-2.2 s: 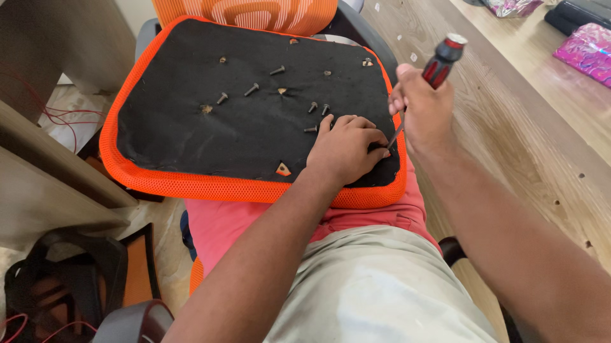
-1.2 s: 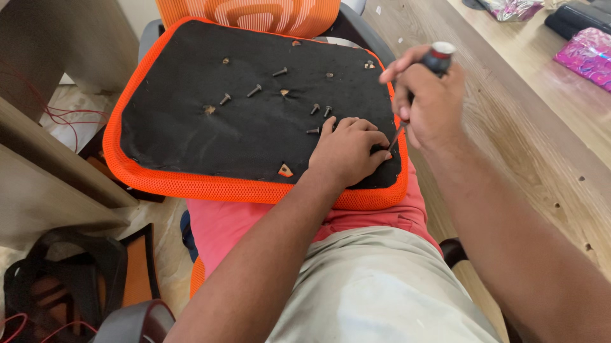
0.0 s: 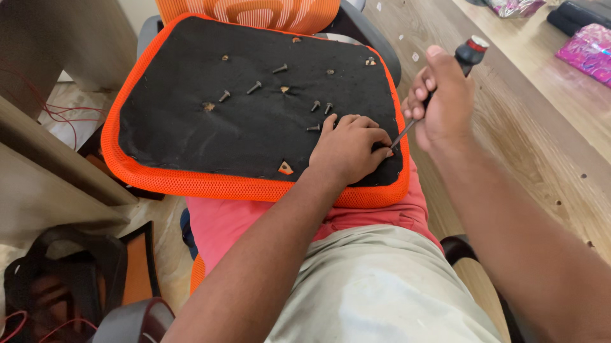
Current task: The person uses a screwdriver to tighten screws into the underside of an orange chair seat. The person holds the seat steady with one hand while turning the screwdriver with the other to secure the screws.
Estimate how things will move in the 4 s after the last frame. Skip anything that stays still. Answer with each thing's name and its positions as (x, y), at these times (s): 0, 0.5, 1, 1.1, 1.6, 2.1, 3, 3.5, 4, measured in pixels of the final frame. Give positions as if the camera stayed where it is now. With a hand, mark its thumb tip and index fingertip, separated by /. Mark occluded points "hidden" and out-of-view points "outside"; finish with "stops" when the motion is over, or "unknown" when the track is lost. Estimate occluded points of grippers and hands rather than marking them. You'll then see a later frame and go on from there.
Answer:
red and black screwdriver: (435, 92) (420, 89) (434, 92) (427, 91) (423, 89) (419, 82) (372, 71) (365, 64) (362, 66)
left hand: (388, 155)/(387, 148) (389, 155)/(384, 146) (388, 155)/(386, 147) (388, 154)/(386, 146) (387, 155)/(384, 145) (382, 150)/(371, 136) (340, 127)/(337, 120) (336, 118)/(329, 114) (337, 121)/(331, 113)
right hand: (437, 49)/(436, 84) (417, 44)/(426, 73) (431, 43)/(437, 71) (419, 45)/(425, 66) (412, 52)/(421, 80) (397, 77)/(404, 102) (360, 65)/(361, 65) (342, 92)/(349, 72) (344, 87)/(343, 70)

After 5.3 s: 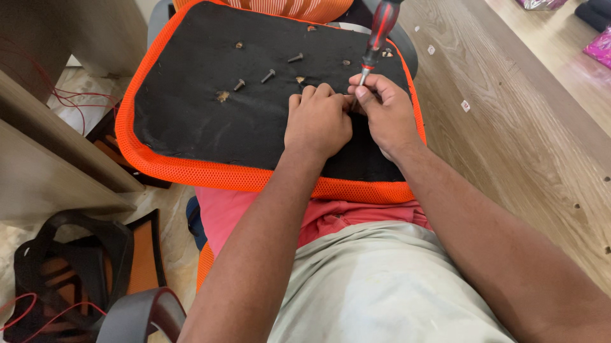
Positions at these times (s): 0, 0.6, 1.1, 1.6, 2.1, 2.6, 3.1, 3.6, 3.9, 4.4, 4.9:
red and black screwdriver: (371, 56) (371, 58) (372, 56) (368, 60) (368, 60) (361, 59) (360, 61) (372, 57) (355, 62) stops
left hand: (343, 114)/(345, 110) (342, 116)/(340, 108) (342, 115)/(343, 110) (342, 116)/(341, 111) (341, 116)/(338, 104) (340, 109)/(334, 102) (341, 110)/(334, 102) (340, 113)/(336, 98) (343, 111)/(336, 101) stops
right hand: (359, 89)/(352, 82) (356, 91)/(349, 86) (354, 92)/(361, 83) (352, 93)/(352, 85) (353, 92)/(350, 84) (350, 94)/(348, 87) (353, 93)/(347, 88) (357, 90)/(349, 79) (349, 95)/(352, 89) stops

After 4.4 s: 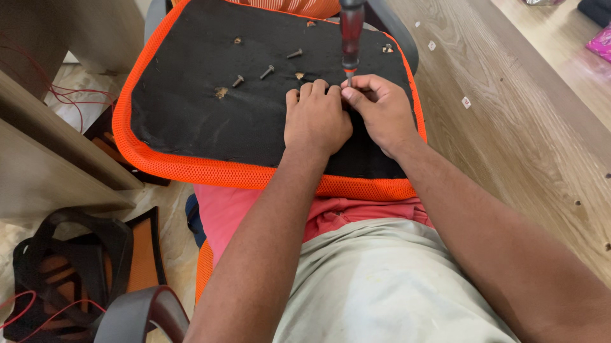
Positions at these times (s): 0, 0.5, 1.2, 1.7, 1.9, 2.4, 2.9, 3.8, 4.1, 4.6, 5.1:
red and black screwdriver: (349, 59) (353, 59) (366, 55) (365, 55) (360, 56) (364, 54) (375, 53) (369, 55) (372, 54) (364, 55) (365, 56)

